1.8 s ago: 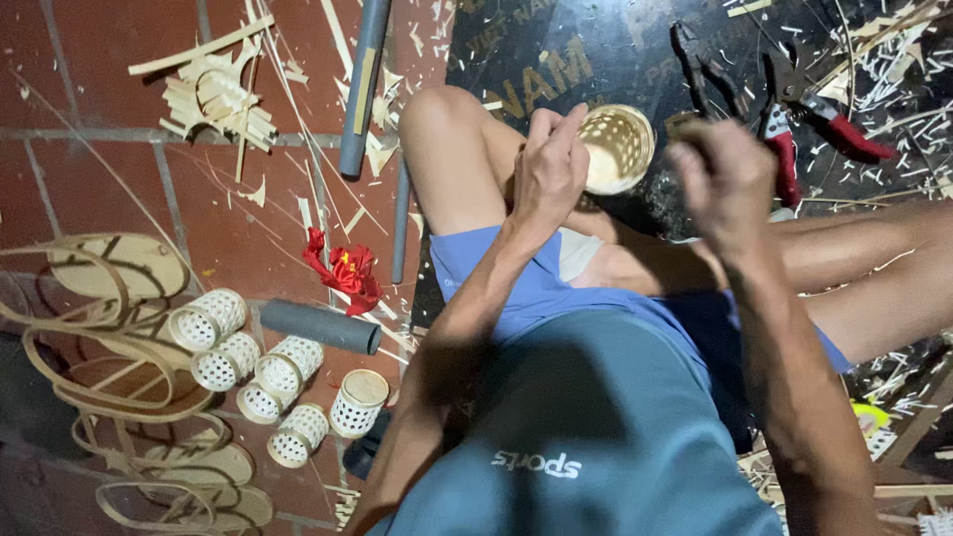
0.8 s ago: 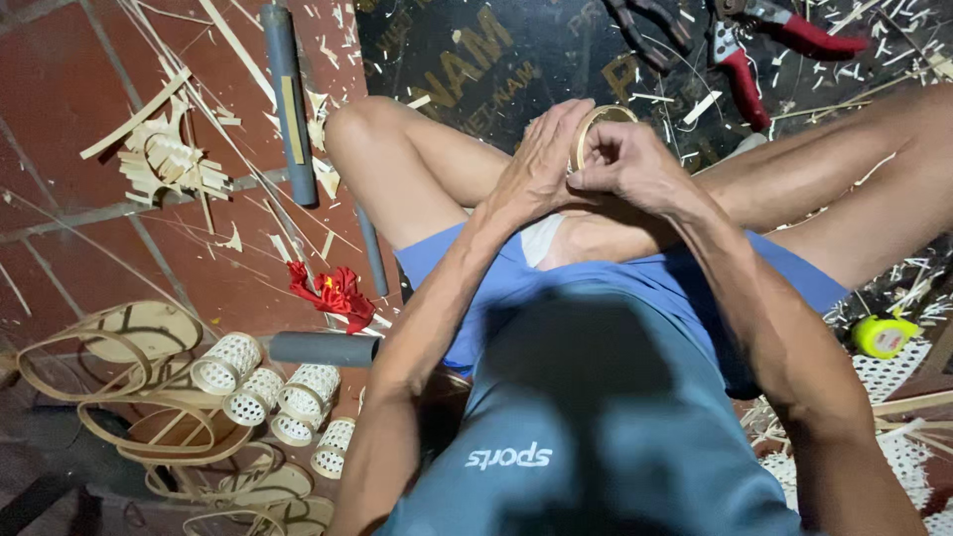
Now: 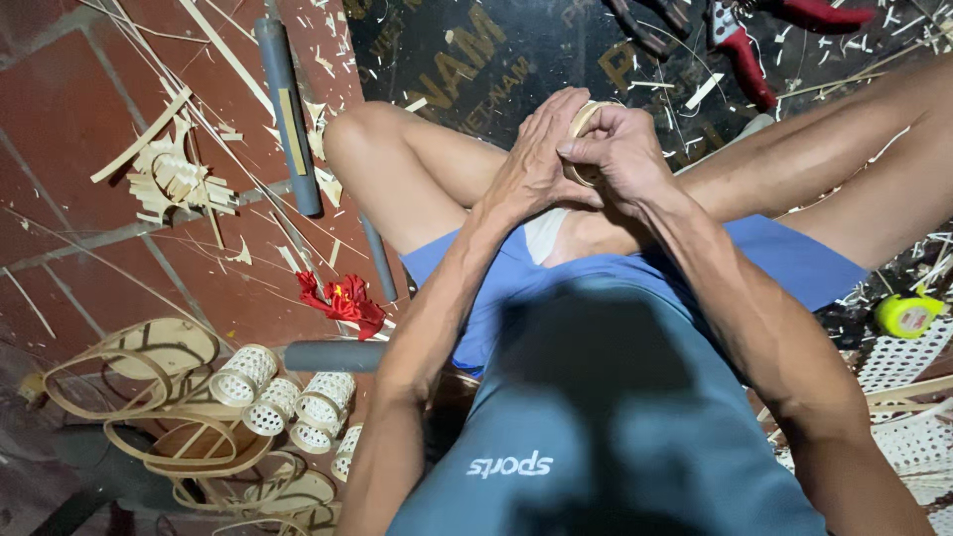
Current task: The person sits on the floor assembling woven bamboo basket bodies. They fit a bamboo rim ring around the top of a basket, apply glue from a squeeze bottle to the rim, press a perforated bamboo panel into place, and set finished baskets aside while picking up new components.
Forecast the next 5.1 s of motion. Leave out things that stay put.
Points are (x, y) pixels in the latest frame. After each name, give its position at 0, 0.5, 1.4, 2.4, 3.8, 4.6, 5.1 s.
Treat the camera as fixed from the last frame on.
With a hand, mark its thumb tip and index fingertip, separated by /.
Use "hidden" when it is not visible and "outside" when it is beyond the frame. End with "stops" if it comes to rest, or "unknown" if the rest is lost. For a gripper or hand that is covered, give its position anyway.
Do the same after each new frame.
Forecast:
small woven bamboo basket: (590, 143) (596, 143) (584, 245) (588, 263) (564, 205) (577, 197) (586, 179)
left hand: (594, 207)/(580, 95) (594, 197)/(577, 98) (555, 219)/(556, 201) (570, 255)/(568, 242) (537, 250)/(523, 235) (574, 183)/(571, 166) (563, 158)/(568, 146)
right hand: (565, 147)/(577, 143) (618, 131)/(615, 124) (583, 208)/(604, 204) (610, 242)/(596, 216) (594, 231)/(585, 204) (585, 185)/(598, 180) (612, 166)/(620, 152)

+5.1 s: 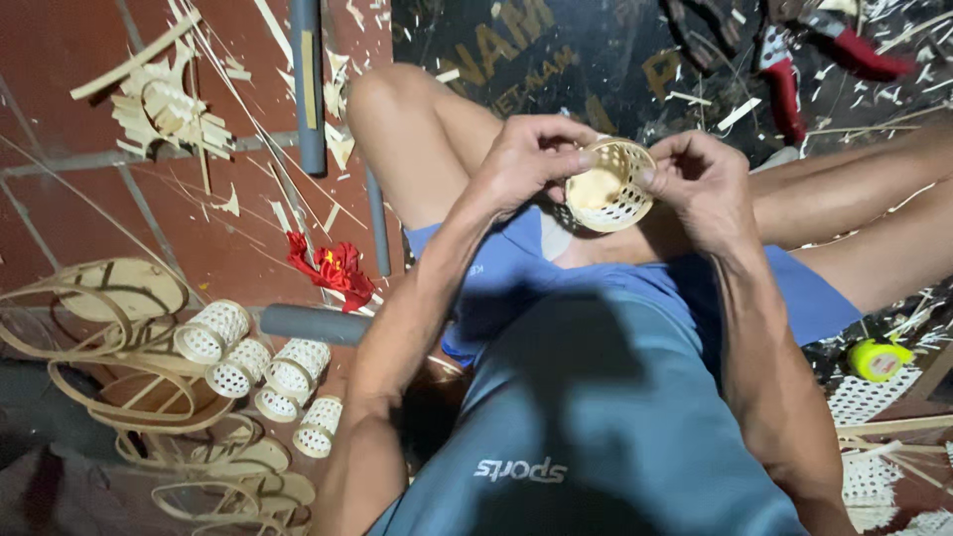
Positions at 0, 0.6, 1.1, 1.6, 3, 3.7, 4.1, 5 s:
small woven bamboo basket: (609, 183) (603, 121) (598, 120) (593, 120) (614, 124) (616, 126) (613, 128) (607, 131)
thin curved bamboo sliver: hidden hidden hidden hidden (629, 73) (639, 83) (652, 71) hidden
left hand: (591, 158)/(597, 147) (568, 98)/(573, 90) (555, 92)/(561, 81) (549, 101)/(555, 91) (585, 111)/(590, 95) (592, 92)/(594, 94) (586, 98)/(588, 94) (559, 130)/(565, 114)
right hand: (638, 174)/(647, 162) (629, 115)/(634, 103) (619, 103)/(620, 94) outside (679, 58)/(661, 45) (678, 95)/(668, 76) (682, 68)/(683, 57) (732, 96)/(730, 86)

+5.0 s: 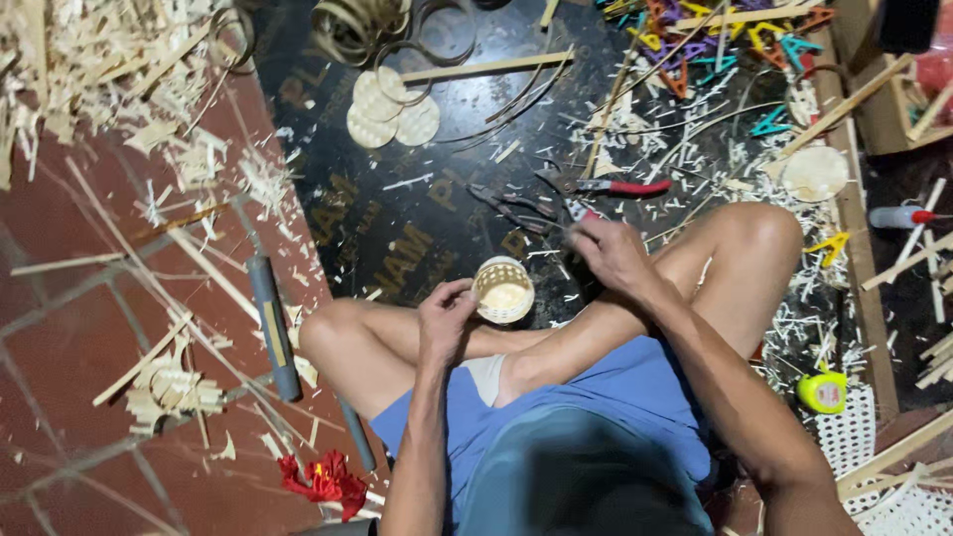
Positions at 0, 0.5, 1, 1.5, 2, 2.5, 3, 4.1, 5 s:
small woven bamboo basket: (502, 290) (494, 297) (490, 330) (518, 281) (501, 253) (480, 275) stops
long flexible bamboo strip: hidden hidden hidden hidden hidden (215, 373) (386, 294) (422, 250) (392, 298)
left hand: (474, 298)/(474, 285) (487, 341)/(452, 295) (512, 387)/(445, 294) (519, 296)/(488, 255) (292, 372)/(255, 379) (272, 408)/(273, 401) (404, 358)/(404, 345) (350, 400)/(356, 394) (4, 487)/outside
right hand: (575, 239)/(572, 232) (537, 290)/(532, 289) (544, 325)/(537, 317) (523, 303)/(527, 290) (511, 285)/(515, 283) (481, 315)/(484, 307) (366, 330)/(368, 332) (414, 252)/(409, 244) (609, 193)/(606, 182)

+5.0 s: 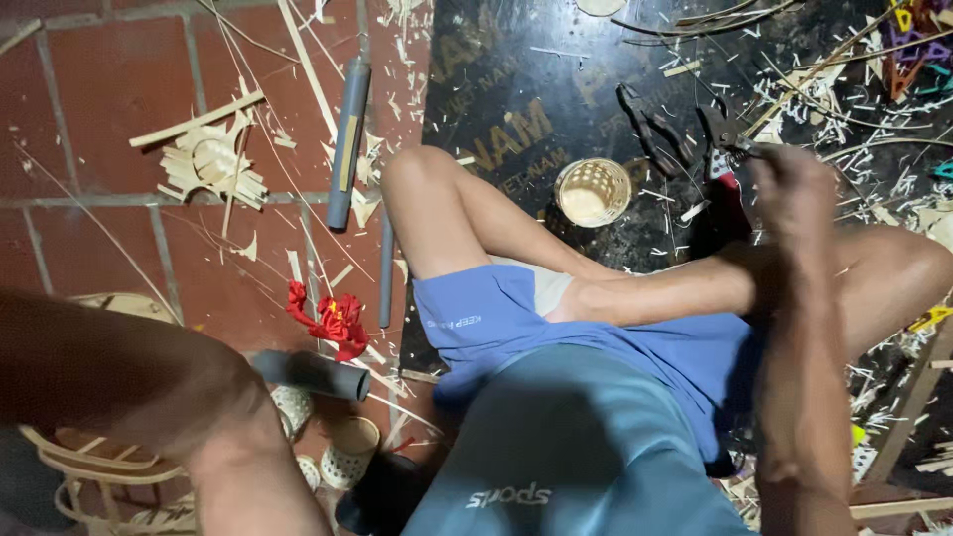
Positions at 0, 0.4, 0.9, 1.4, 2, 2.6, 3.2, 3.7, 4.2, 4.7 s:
long flexible bamboo strip: (538, 158) (523, 175) (566, 181) (493, 231) (432, 188) (442, 182) (496, 240) (660, 309) (696, 225) (722, 183)
broad knife with red handle: hidden hidden hidden (829, 351) (678, 344) (655, 355) (687, 347) (756, 402) (776, 285) (727, 264)
left hand: (152, 137)/(141, 84) (557, 198)/(578, 188) (659, 265)/(682, 252) (587, 287)/(598, 275) (592, 305)/(609, 285) (611, 323)/(627, 305) (602, 295)/(622, 271) (631, 297)/(664, 270) (600, 230)/(622, 199) (565, 207)/(575, 181)
right hand: (757, 165)/(759, 152) (909, 394)/(918, 385) (828, 309)/(834, 305) (795, 371)/(831, 340) (713, 353)/(647, 302) (696, 364)/(645, 377) (729, 369)/(660, 352) (778, 369)/(697, 345) (763, 269)/(700, 263) (718, 228)/(666, 248)

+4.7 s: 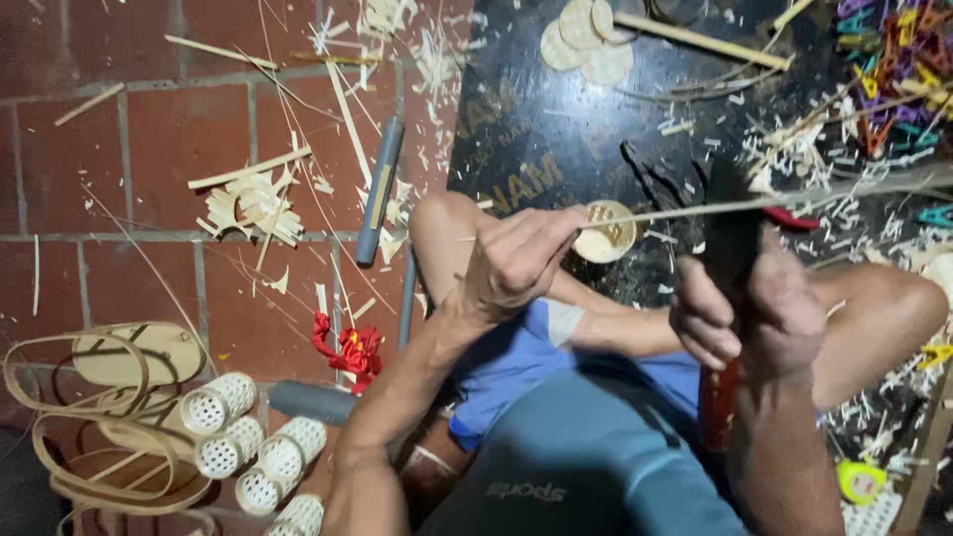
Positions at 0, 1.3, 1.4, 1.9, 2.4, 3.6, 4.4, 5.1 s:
long flexible bamboo strip: (715, 208) (450, 243) (440, 244) (695, 223) (678, 194) (656, 261) (587, 165) (626, 162)
gray pipe with bamboo slat: (380, 192) (380, 192) (380, 192) (380, 192) (384, 157) (520, 232) (557, 223) (600, 195)
left hand: (580, 232)/(589, 208) (332, 138)/(345, 142) (411, 179)/(422, 161) (617, 258)/(618, 244) (400, 150)/(378, 144) (492, 230)/(529, 236) (581, 178)/(602, 181) (615, 185)/(628, 158)

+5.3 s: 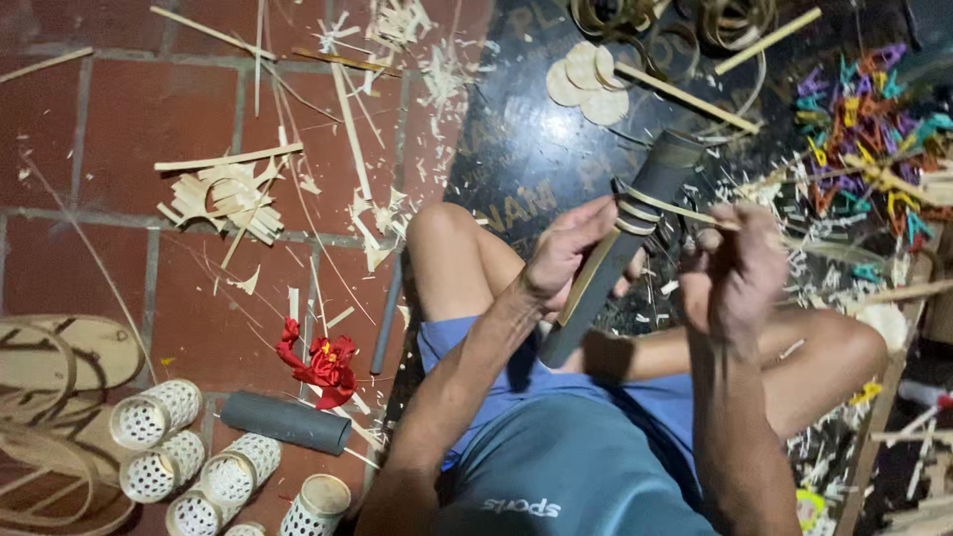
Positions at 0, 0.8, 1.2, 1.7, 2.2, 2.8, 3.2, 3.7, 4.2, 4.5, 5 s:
long flexible bamboo strip: (640, 211) (649, 309) (624, 206) (638, 232) (646, 284) (641, 254) (612, 293) (526, 251) (599, 196) (582, 221) (568, 266)
gray pipe with bamboo slat: (618, 250) (637, 312) (596, 254) (611, 254) (644, 289) (642, 261) (623, 322) (524, 268) (364, 237) (339, 264) (357, 269)
left hand: (605, 214)/(639, 213) (623, 292)/(660, 278) (603, 220)/(616, 179) (612, 257)/(633, 213) (614, 291)/(645, 252) (618, 275)/(627, 234) (584, 286)/(611, 302) (500, 246)/(488, 196) (378, 235)/(365, 222) (356, 231)/(331, 221) (547, 239)/(554, 238)
right hand: (746, 213)/(735, 201) (683, 185)/(662, 172) (759, 240)/(744, 232) (694, 232)/(686, 214) (675, 221)/(664, 213) (680, 265)/(695, 240) (640, 281)/(659, 250) (553, 277)/(585, 226) (636, 196)/(622, 201) (619, 216)/(602, 212) (620, 237)/(602, 234)

